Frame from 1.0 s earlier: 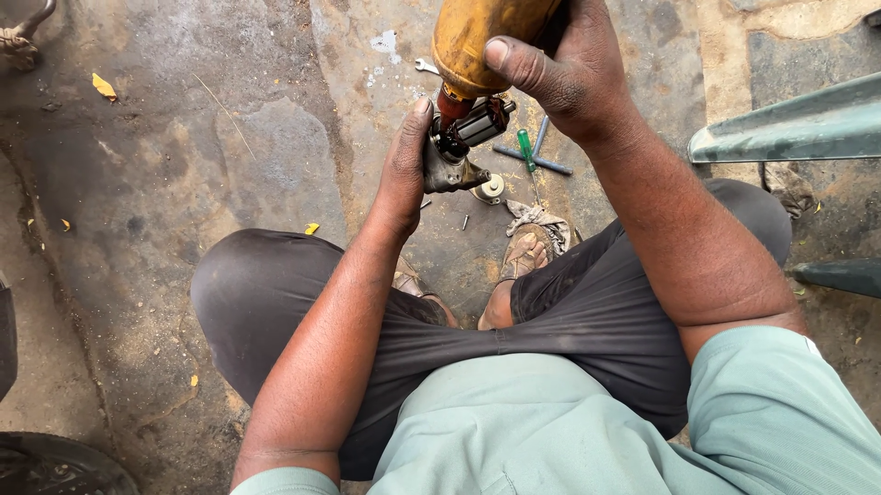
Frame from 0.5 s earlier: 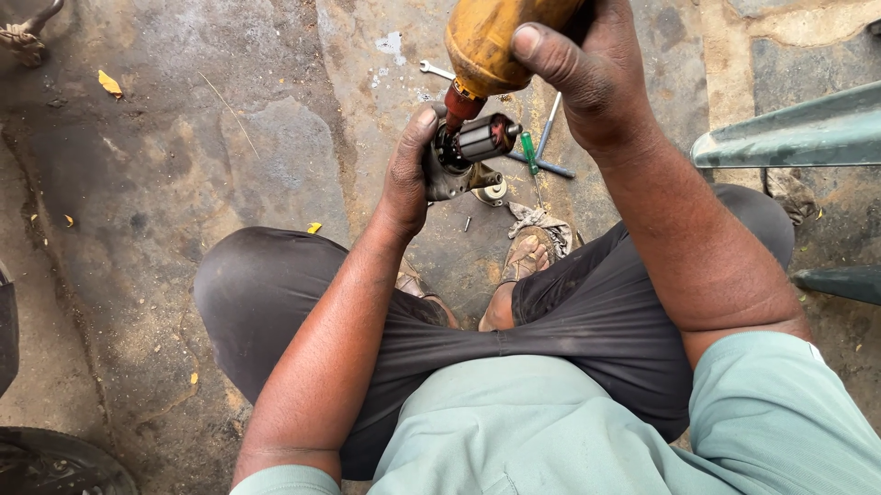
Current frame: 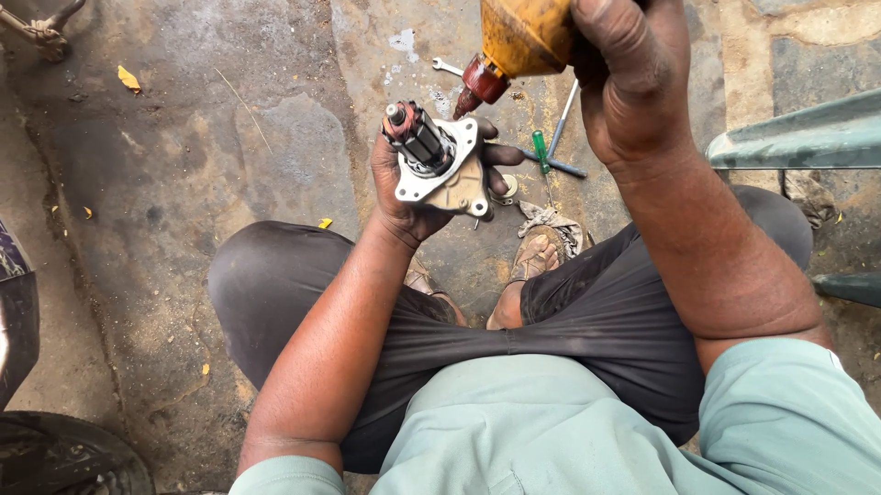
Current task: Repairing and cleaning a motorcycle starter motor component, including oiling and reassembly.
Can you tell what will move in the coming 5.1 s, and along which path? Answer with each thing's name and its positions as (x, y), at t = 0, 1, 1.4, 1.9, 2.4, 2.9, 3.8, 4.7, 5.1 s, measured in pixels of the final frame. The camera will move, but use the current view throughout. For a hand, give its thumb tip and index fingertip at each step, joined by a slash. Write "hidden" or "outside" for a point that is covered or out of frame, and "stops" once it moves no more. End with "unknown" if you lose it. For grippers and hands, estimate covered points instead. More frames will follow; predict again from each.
yellow oil bottle with red nozzle: (534, 30) (559, 65) (564, 59) (580, 57) (558, 45) (548, 47) (547, 63) (458, 194) (458, 240)
starter motor armature with metal housing: (436, 161) (436, 191) (439, 192) (447, 185) (450, 157) (450, 151) (456, 158) (419, 124) (424, 127)
left hand: (392, 114)/(489, 125) (420, 130)/(517, 166) (427, 132)/(520, 171) (398, 133)/(495, 146) (406, 120)/(481, 120) (405, 118)/(466, 109) (413, 120)/(458, 116) (364, 100)/(418, 76) (373, 98)/(432, 82)
right hand: (601, 14)/outside (533, 153)/(575, 11) (537, 154)/(584, 17) (557, 148)/(598, 11) (543, 133)/(604, 11) (536, 135)/(597, 17) (529, 154)/(591, 33) (467, 210)/(477, 178) (469, 242)/(454, 217)

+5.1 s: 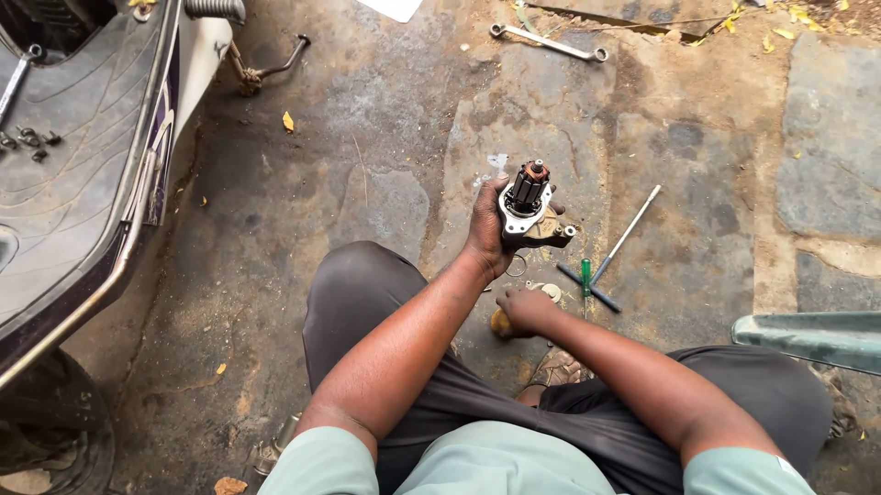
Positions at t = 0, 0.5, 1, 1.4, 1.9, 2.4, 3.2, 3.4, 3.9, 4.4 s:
starter motor armature with metal housing: (530, 209) (557, 228) (557, 239) (562, 247) stops
left hand: (502, 176)/(548, 181) (538, 194)/(558, 212) (544, 204)/(559, 221) (545, 206)/(558, 229) (550, 211)/(563, 234) (550, 211)/(560, 231) (550, 212)/(560, 228) stops
right hand: (513, 327)/(506, 301) (605, 246)/(601, 199) (584, 245)/(600, 222) (582, 257)/(595, 208) (586, 254)/(603, 208) (590, 258)/(599, 219) (593, 270)/(609, 216) (602, 250)/(622, 207) (595, 253)/(621, 196) (590, 261)/(613, 213)

